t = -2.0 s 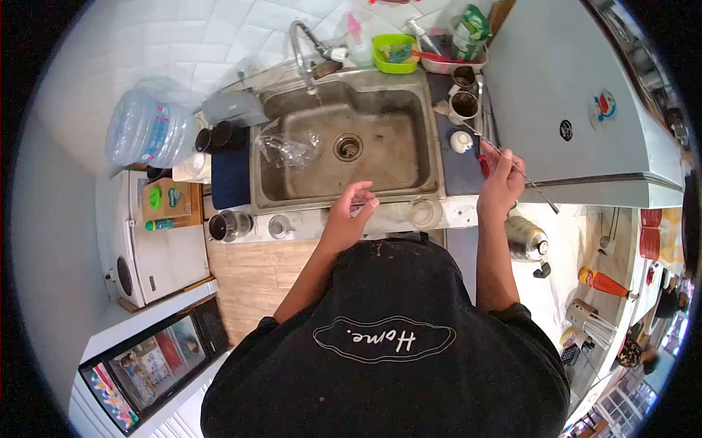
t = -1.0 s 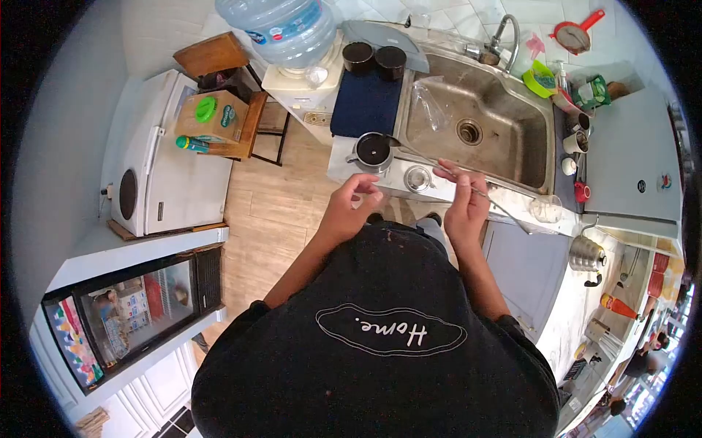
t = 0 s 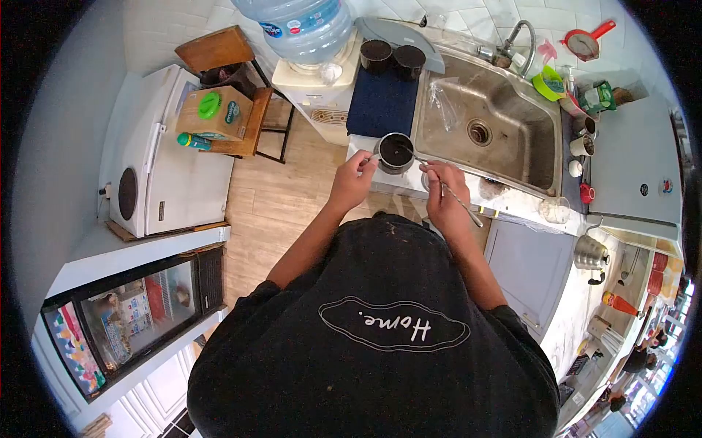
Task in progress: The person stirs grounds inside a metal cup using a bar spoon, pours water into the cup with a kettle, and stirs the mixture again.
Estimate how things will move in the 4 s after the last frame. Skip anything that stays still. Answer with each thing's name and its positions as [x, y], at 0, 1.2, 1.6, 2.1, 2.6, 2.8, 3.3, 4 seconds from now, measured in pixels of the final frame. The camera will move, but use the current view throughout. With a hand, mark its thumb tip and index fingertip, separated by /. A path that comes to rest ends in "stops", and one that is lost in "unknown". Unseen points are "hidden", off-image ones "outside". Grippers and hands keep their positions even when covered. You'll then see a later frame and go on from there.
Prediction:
left hand: [375, 162]/[373, 160] [376, 162]/[373, 158] [376, 162]/[373, 158] [379, 167]/[379, 167] [387, 168]/[388, 174] stops

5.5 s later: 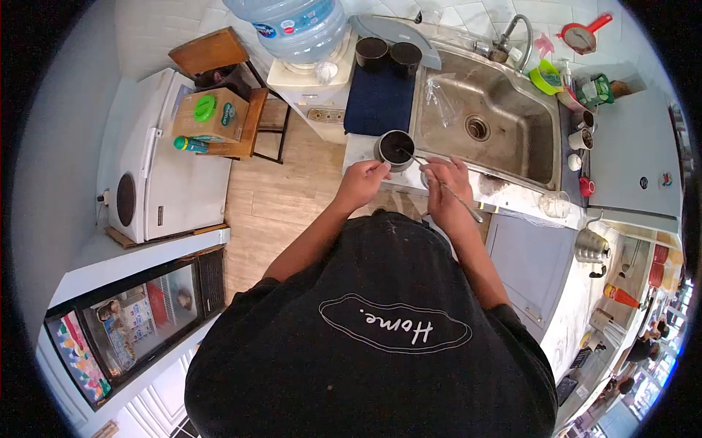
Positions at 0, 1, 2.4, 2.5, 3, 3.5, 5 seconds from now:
long metal bar spoon: [438, 182] [443, 170] [439, 180] [444, 175] [444, 184] [446, 177] [469, 176]
right hand: [427, 173]/[428, 169] [429, 163]/[430, 158] [425, 171]/[425, 167] [434, 167]/[434, 162] [434, 172]/[430, 169] [432, 167]/[431, 164] [464, 168]/[453, 165]

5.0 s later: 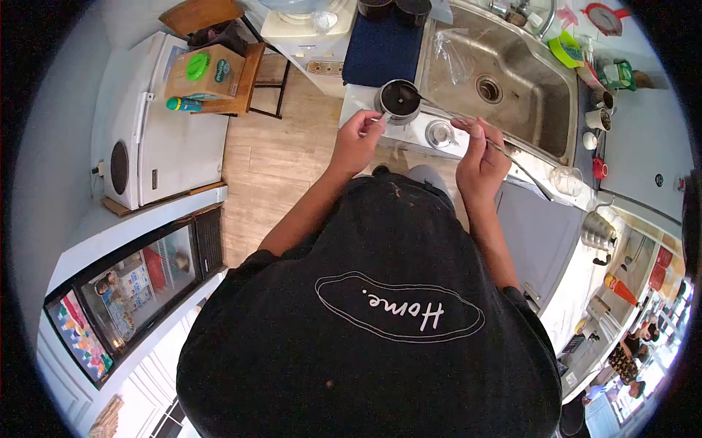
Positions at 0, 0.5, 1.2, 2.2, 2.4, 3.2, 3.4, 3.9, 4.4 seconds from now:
long metal bar spoon: [480, 136] [506, 126] [511, 120] [476, 142] [470, 149] [462, 152] stops
left hand: [383, 123]/[381, 118] [365, 133]/[360, 127] [384, 122]/[367, 112] [392, 120]/[395, 127] [392, 124]/[394, 128] stops
right hand: [475, 126]/[463, 122] [516, 121]/[501, 120] [509, 112]/[494, 114] [478, 132]/[461, 129] [475, 140]/[458, 136] [468, 147]/[451, 140] [464, 146]/[448, 139] [463, 136]/[449, 137] [475, 147]/[458, 142]

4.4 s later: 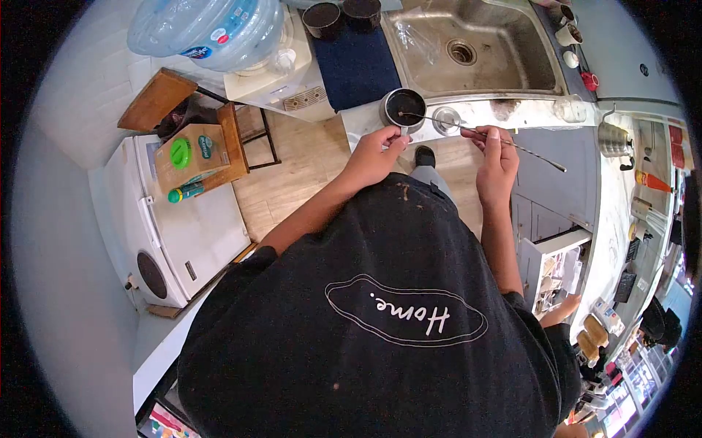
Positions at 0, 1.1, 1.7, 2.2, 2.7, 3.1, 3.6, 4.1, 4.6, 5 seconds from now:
long metal bar spoon: [484, 135] [467, 141] [466, 145] stops
left hand: [405, 140]/[406, 139] [404, 140]/[407, 139] [402, 138]/[406, 139] [402, 138]/[406, 140] [401, 139]/[404, 140] [401, 138]/[404, 139] [391, 132]/[393, 141] [387, 123]/[383, 136] stops
right hand: [494, 129]/[475, 130] [455, 132]/[450, 129] [454, 135]/[453, 131] unknown

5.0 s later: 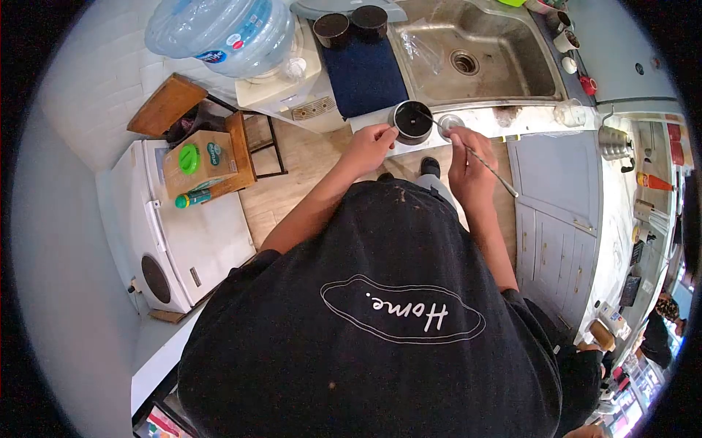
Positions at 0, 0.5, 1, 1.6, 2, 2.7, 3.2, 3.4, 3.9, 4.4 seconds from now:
long metal bar spoon: [467, 149] [472, 145] [470, 153] [476, 150] [491, 136] [485, 120] [485, 124] [486, 126] [485, 122] [508, 125]
round metal filter press with stem: hidden hidden hidden hidden hidden [408, 123] [408, 120] [408, 119] [410, 117] [445, 103]
left hand: [395, 131]/[390, 146] [395, 131]/[390, 146] [394, 130]/[391, 144] [401, 140]/[400, 153] [404, 141]/[406, 151] [401, 143]/[404, 148] stops
right hand: [457, 135]/[452, 132] [461, 133]/[457, 128] [454, 143]/[456, 138] [464, 140]/[463, 139] [485, 126]/[469, 131] [488, 114]/[470, 121] [497, 119]/[481, 121] [498, 122]/[483, 124] [501, 119]/[485, 121] [533, 127]/[518, 124]

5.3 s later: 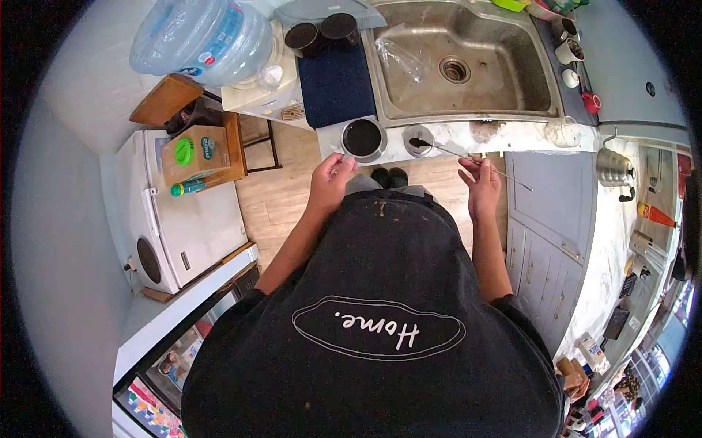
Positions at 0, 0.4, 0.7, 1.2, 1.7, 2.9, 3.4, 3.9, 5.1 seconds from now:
long metal bar spoon: [472, 161] [475, 163] [476, 165] [492, 168] [474, 152] [397, 187] [394, 192] [396, 198] [396, 183]
right hand: [487, 160]/[473, 159] [489, 163]/[477, 161] [490, 164]/[478, 161] [506, 169]/[494, 166] [479, 150]/[461, 149] [387, 177]/[386, 173] [385, 179]/[383, 177] [387, 184]/[383, 184] [389, 172]/[383, 168]

